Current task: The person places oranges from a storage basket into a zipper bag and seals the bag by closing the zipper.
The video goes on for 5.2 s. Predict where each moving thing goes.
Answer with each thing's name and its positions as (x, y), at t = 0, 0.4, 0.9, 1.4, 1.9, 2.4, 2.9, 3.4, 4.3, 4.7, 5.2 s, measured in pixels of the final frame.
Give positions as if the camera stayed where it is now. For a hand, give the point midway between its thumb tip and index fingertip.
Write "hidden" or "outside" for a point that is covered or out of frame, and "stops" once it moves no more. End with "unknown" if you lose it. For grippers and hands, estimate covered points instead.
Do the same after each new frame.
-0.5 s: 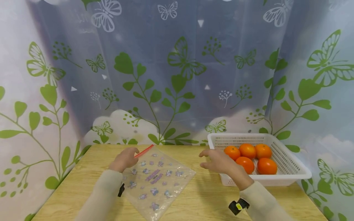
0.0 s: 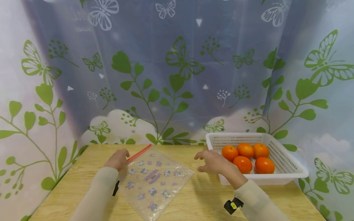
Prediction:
clear printed zipper bag with red zip: (153, 180) (154, 181) (158, 182) (162, 180) (167, 176) (174, 173) (179, 174) (181, 179) (177, 179) (169, 167) (166, 144)
left hand: (131, 157) (131, 159) (132, 163) (134, 169) (142, 166) (150, 161) (160, 163) (167, 167) (165, 152) (161, 145) (162, 141)
right hand: (195, 162) (195, 164) (195, 164) (194, 164) (189, 164) (183, 160) (174, 154) (172, 156) (173, 155) (178, 154) (176, 158)

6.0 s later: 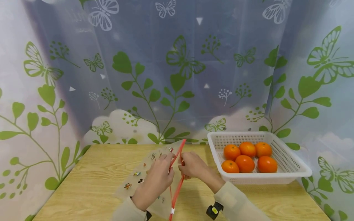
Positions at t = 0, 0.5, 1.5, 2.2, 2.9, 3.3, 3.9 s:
clear printed zipper bag with red zip: (152, 178) (152, 177) (159, 171) (159, 174) (157, 172) (158, 175) (158, 183)
left hand: (174, 160) (171, 158) (160, 149) (159, 153) (155, 148) (157, 152) (167, 157)
right hand: (180, 164) (177, 163) (185, 169) (180, 161) (182, 159) (185, 162) (180, 161)

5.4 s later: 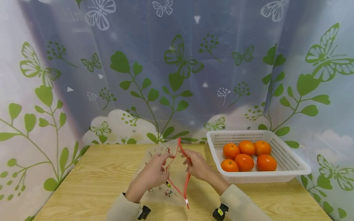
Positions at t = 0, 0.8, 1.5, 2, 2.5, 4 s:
left hand: (173, 162) (171, 155) (169, 158) (171, 161) (169, 159) (172, 160)
right hand: (183, 155) (180, 156) (184, 160) (183, 161) (184, 162) (188, 159)

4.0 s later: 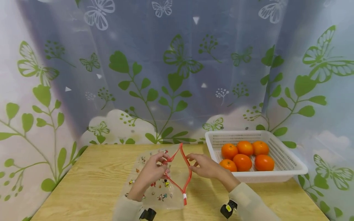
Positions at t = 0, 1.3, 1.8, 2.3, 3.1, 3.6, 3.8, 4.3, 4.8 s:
right hand: (187, 160) (199, 151) (206, 153) (215, 155) (221, 159) (221, 160) stops

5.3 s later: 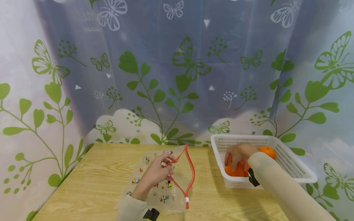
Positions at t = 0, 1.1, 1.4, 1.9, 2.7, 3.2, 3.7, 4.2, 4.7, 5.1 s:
orange: (234, 169) (234, 169) (235, 168) (234, 163) (232, 157) (228, 156) (223, 158) (216, 159) (207, 161) (200, 162)
right hand: (227, 164) (225, 164) (227, 163) (227, 158) (227, 153) (224, 154) (219, 154) (214, 156) (205, 158) (198, 160)

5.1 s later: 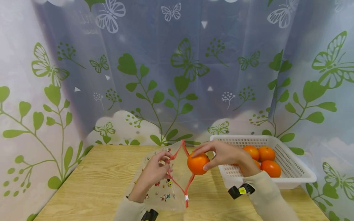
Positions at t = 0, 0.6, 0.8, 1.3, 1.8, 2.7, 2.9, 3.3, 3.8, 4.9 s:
clear printed zipper bag with red zip: (159, 182) (163, 179) (163, 179) (164, 179) (164, 177) (167, 172) (167, 172) (169, 176) (171, 178) (174, 179)
orange: (199, 163) (191, 165) (189, 167) (187, 168) (188, 171) (158, 179) (157, 178) (159, 182) (161, 184) (163, 184)
left hand: (173, 158) (172, 156) (173, 156) (172, 154) (172, 152) (164, 146) (163, 145) (169, 149) (173, 152) (176, 153)
right hand: (197, 160) (189, 163) (186, 163) (185, 165) (185, 165) (195, 154) (198, 152) (211, 149) (218, 150) (230, 152)

